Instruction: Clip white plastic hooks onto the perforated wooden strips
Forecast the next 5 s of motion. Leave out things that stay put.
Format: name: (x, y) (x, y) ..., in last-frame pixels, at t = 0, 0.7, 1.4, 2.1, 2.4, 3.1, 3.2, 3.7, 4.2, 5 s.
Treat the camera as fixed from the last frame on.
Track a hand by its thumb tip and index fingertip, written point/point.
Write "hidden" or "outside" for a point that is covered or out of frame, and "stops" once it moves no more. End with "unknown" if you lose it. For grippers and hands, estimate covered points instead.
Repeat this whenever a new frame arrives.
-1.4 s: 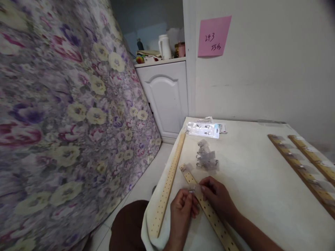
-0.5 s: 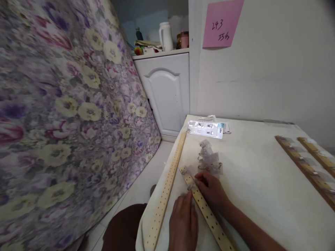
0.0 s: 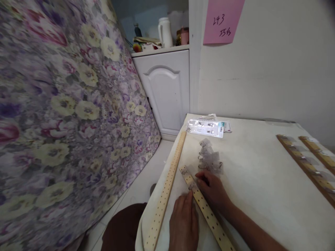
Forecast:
right hand: (200, 181)/(196, 178) (201, 181)/(197, 178) (200, 181)/(197, 178) (201, 181)/(197, 178) (201, 181)/(197, 178) (199, 180)/(197, 179) (197, 181)/(196, 179) (195, 183)/(196, 178) (198, 182)/(197, 177) (223, 163)/(221, 160)

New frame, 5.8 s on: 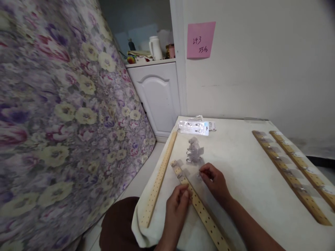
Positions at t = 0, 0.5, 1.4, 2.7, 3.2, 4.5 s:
translucent plastic hook: (198, 176) (192, 186) (190, 185) (190, 193) (188, 189) (189, 188)
left hand: (188, 191)/(190, 187) (196, 191)/(194, 194) (195, 189)/(196, 193) (194, 198)/(190, 195) (185, 196)/(183, 188) (181, 199)/(186, 188)
right hand: (201, 174)/(201, 173) (198, 181)/(195, 178) (192, 185)/(196, 188) (195, 188)/(197, 191) (193, 183)/(194, 186) (193, 184)/(194, 187)

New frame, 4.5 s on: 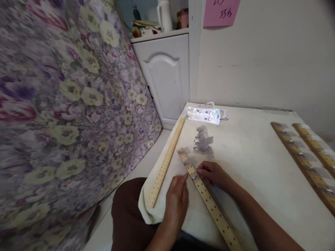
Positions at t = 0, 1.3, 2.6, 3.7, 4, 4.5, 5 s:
right hand: (199, 172)/(201, 175) (199, 172)/(201, 175) (200, 172)/(200, 174) (197, 173)/(198, 169) (213, 158)/(212, 159) (213, 153)/(213, 154) (211, 147)/(208, 146)

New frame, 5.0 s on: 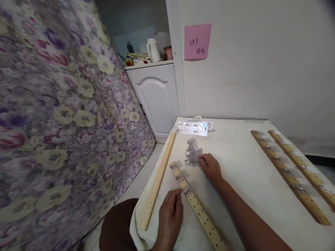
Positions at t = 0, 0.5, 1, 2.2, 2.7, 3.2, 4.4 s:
translucent plastic hook: (198, 160) (201, 175) (193, 205) (196, 203) (197, 207) stops
left hand: (181, 199)/(183, 193) (182, 203)/(183, 197) (198, 211)/(196, 198) (191, 219)/(190, 207) (190, 233)/(198, 216) (192, 236)/(199, 216) (189, 229)/(196, 208)
right hand: (201, 160)/(199, 159) (203, 174)/(202, 175) (199, 205)/(192, 204) (203, 199)/(202, 194) (203, 202)/(203, 197) stops

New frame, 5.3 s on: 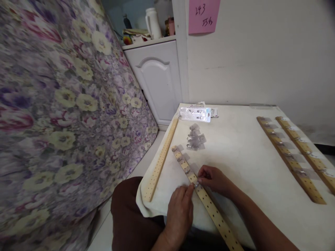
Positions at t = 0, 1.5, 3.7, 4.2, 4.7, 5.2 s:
perforated wooden strip: (203, 195) (201, 194) (199, 180) stops
translucent plastic hook: (197, 184) (192, 167) stops
translucent plastic hook: hidden hidden (198, 143) (215, 164) stops
translucent plastic hook: hidden hidden (202, 139) (211, 148) stops
left hand: (187, 201)/(195, 185) (186, 201)/(192, 189) (186, 191)/(189, 189) (186, 190)/(190, 188) stops
right hand: (200, 181)/(201, 180) (213, 224)/(218, 215) (201, 143)/(199, 145) (219, 157)/(216, 159) (223, 168)/(218, 161) (224, 168)/(221, 161)

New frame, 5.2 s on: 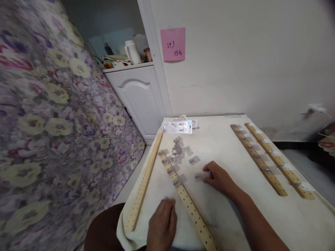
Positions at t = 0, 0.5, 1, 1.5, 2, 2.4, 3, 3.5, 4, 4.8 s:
translucent plastic hook: (199, 176) (198, 175) (184, 196) stops
left hand: (174, 211)/(177, 206) (174, 211)/(177, 206) (174, 215)/(178, 204) (173, 216)/(179, 197) stops
right hand: (208, 179)/(205, 172) (205, 175)/(204, 170) (191, 195)/(189, 188) (191, 193)/(189, 188) (192, 193)/(190, 188) (192, 194)/(191, 189) (192, 195)/(191, 190) (193, 196)/(191, 190) (193, 195)/(191, 190) (187, 194)/(189, 191)

